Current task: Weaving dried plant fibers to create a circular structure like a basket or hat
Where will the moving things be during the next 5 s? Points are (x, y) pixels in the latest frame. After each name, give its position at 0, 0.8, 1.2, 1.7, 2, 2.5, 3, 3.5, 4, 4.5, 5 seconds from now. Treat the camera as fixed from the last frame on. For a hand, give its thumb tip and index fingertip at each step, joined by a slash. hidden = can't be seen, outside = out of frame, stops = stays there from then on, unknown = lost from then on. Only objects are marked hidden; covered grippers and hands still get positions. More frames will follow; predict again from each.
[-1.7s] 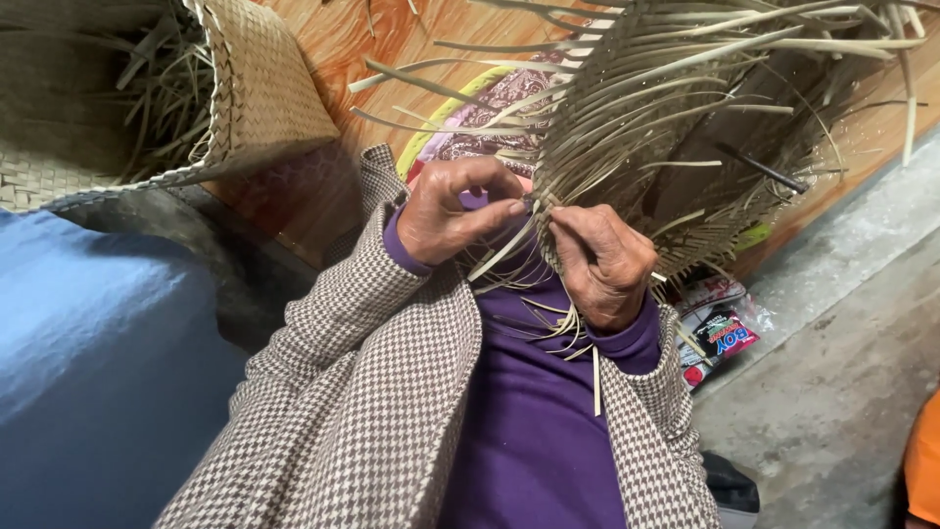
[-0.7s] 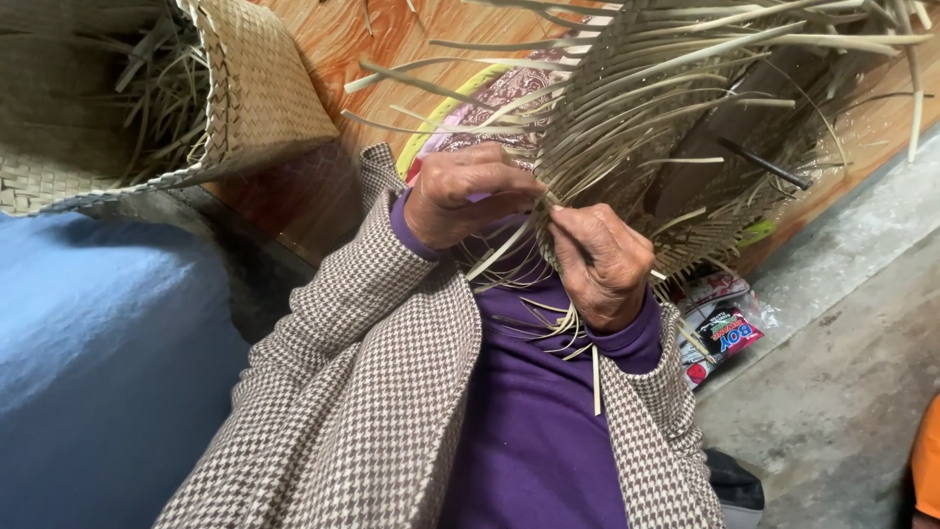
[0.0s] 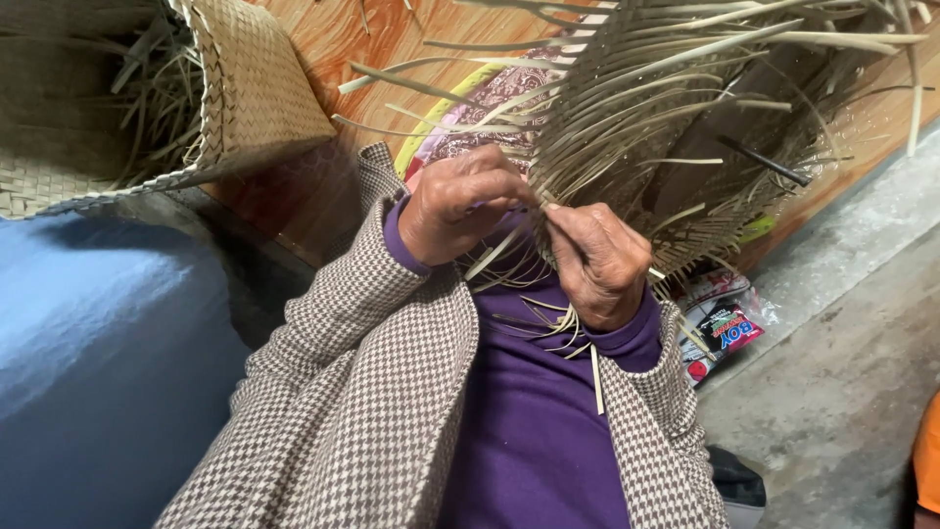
left hand: (520, 195)/(534, 201) (527, 178)/(515, 163) (535, 182)/(522, 197) (537, 180)/(530, 198) (546, 211)/(521, 224) (532, 238)/(538, 213) (534, 237)/(522, 226) (525, 209)/(515, 221) stops
right hand: (548, 215)/(546, 210) (566, 223)/(550, 206) (569, 231)/(543, 208) (612, 261)/(573, 236) (616, 261)/(586, 235) (591, 291)/(574, 280) (573, 247)/(551, 229) (568, 235)/(546, 216) (558, 241)/(539, 227) (574, 234)/(552, 221) (563, 226)/(543, 216)

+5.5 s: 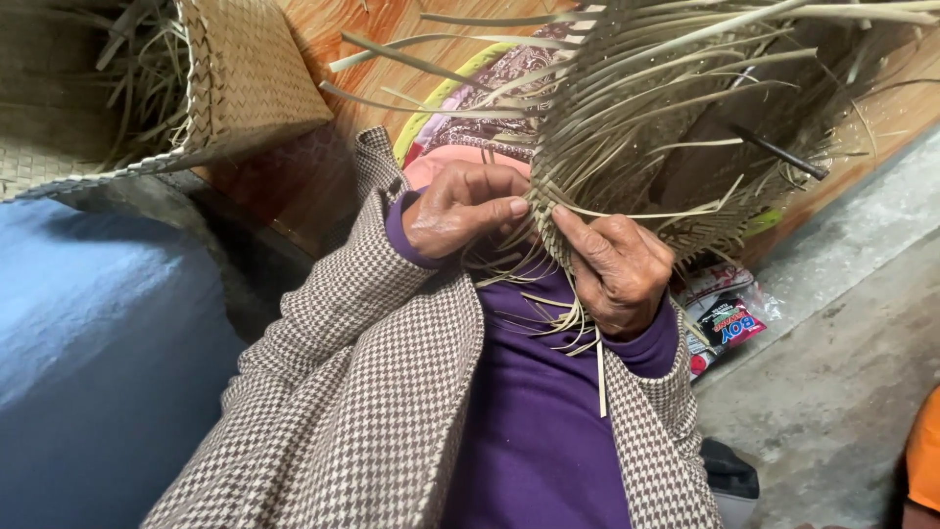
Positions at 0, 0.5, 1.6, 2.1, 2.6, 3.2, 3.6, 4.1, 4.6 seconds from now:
left hand: (531, 208)/(535, 215) (525, 209)/(533, 209) (534, 212)/(539, 221) (525, 198)/(537, 207) (520, 264)/(538, 261) (517, 214)/(520, 211) (528, 203)/(531, 198) (537, 203)/(533, 193) (551, 217)/(546, 214)
right hand: (571, 225)/(551, 211) (569, 236)/(548, 206) (555, 211)/(551, 209) stops

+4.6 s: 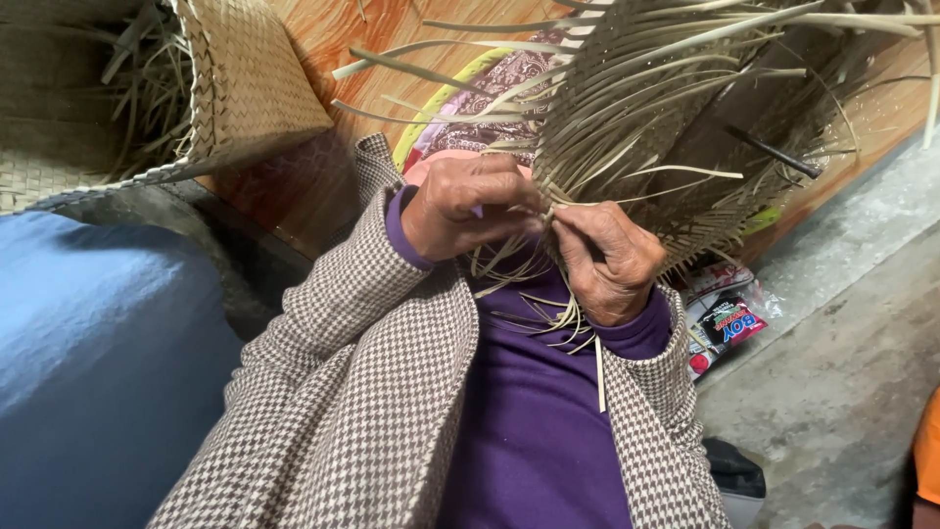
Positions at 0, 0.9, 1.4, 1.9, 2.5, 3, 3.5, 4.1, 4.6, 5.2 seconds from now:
left hand: (544, 217)/(539, 214) (538, 189)/(518, 189) (542, 187)/(524, 196) (540, 183)/(511, 198) (568, 218)/(535, 215) (542, 196)/(526, 219) (543, 239)/(561, 198) (562, 233)/(542, 224) (543, 209)/(532, 224) (557, 208)/(543, 224)
right hand: (553, 215)/(553, 212) (567, 221)/(553, 206) (566, 223)/(550, 203) (624, 251)/(582, 223) (636, 269)/(604, 245) (644, 259)/(631, 239) (648, 300)/(634, 285) (587, 239)/(559, 217) (579, 237)/(553, 216) (573, 232)/(551, 216)

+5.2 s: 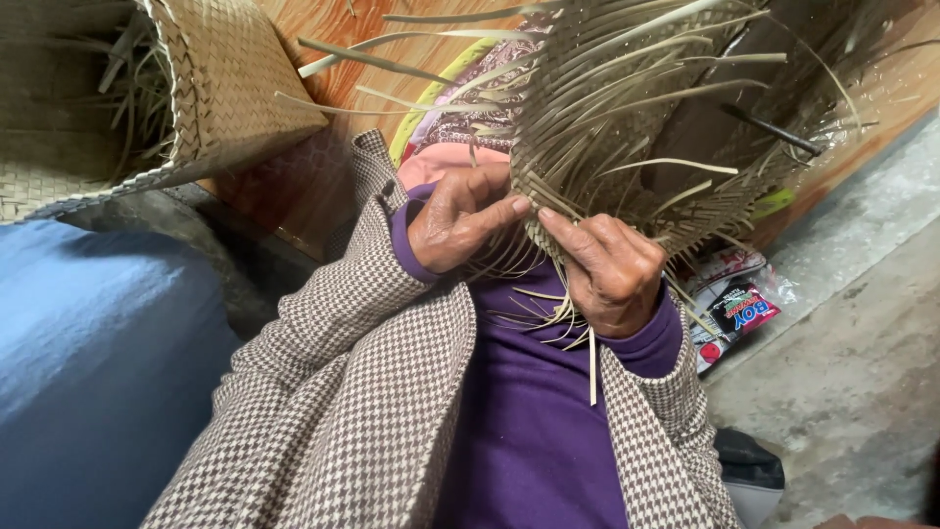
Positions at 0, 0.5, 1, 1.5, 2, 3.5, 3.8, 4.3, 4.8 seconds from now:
left hand: (545, 205)/(532, 222) (536, 207)/(527, 210) (535, 208)/(528, 211) (517, 218)/(520, 218) (516, 215)/(516, 224) (507, 232)/(514, 232) (469, 322)/(480, 320) (500, 210)/(510, 215) (504, 253)/(506, 253)
right hand: (564, 229)/(540, 214) (560, 218)/(547, 215) (557, 217)/(541, 209) (555, 227)/(536, 213) (548, 225)/(536, 219) (541, 213)/(539, 213) stops

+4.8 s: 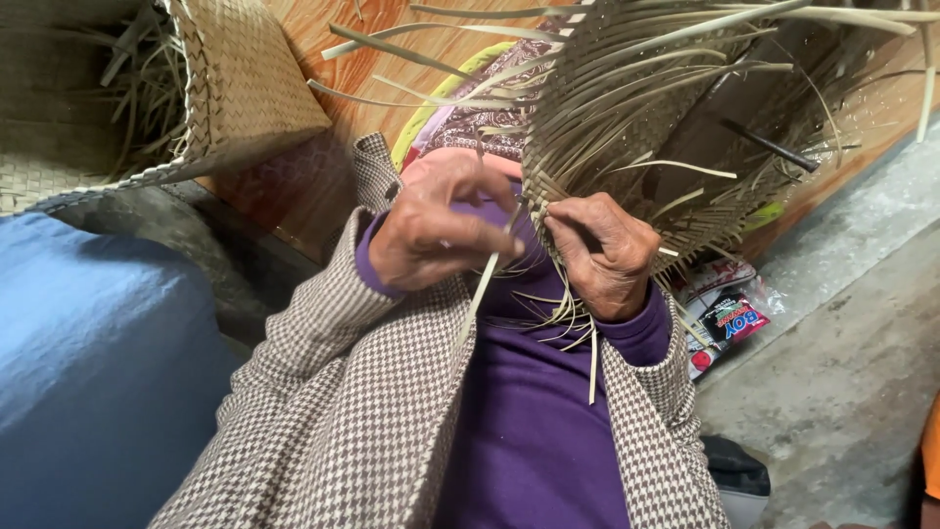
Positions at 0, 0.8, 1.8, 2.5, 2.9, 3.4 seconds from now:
partly woven straw hat: (687, 110) (700, 121) (708, 108) (643, 69) (669, 93) (686, 116)
clear plastic snack bag with BOY label: (730, 309) (730, 309) (730, 309) (730, 309) (730, 309) (683, 284)
left hand: (513, 250)/(515, 250) (514, 202)/(509, 185) (521, 205)/(504, 202) (481, 168)/(463, 167) (506, 178)/(487, 180) (522, 177)/(513, 165)
right hand: (550, 213)/(550, 210) (553, 211)/(552, 208) (585, 218)/(589, 207) (658, 232)/(665, 220) (716, 298)/(720, 295) (658, 295)/(672, 299)

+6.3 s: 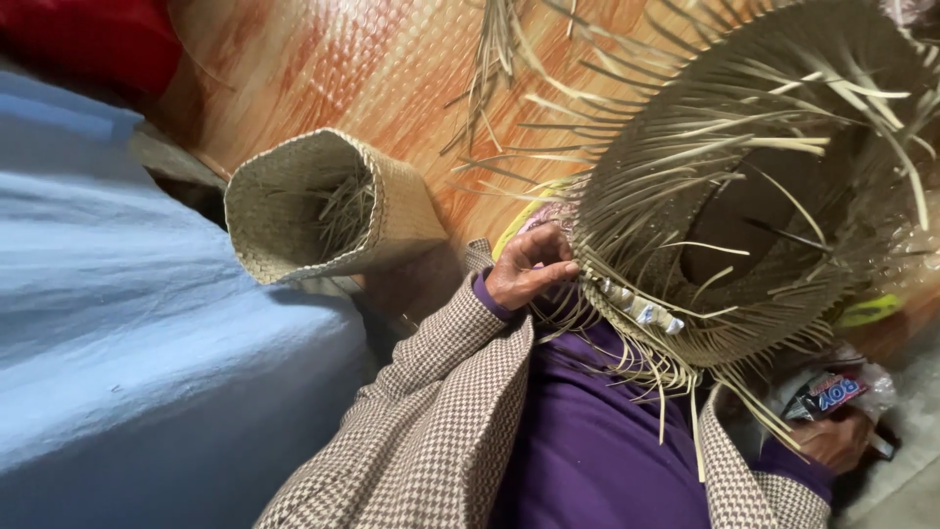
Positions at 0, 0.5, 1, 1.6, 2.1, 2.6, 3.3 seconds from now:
partly woven straw hat: (749, 191) (737, 179) (765, 212) (744, 207) (710, 201) (719, 196) (701, 190)
clear plastic snack bag with BOY label: hidden hidden hidden (818, 373) (838, 375) (873, 394) (851, 362)
left hand: (578, 272)/(572, 262) (568, 266)/(562, 259) (607, 289)/(600, 279) (598, 267)/(591, 256) (582, 262)/(576, 251) (588, 271)/(586, 260) (556, 264)/(548, 255)

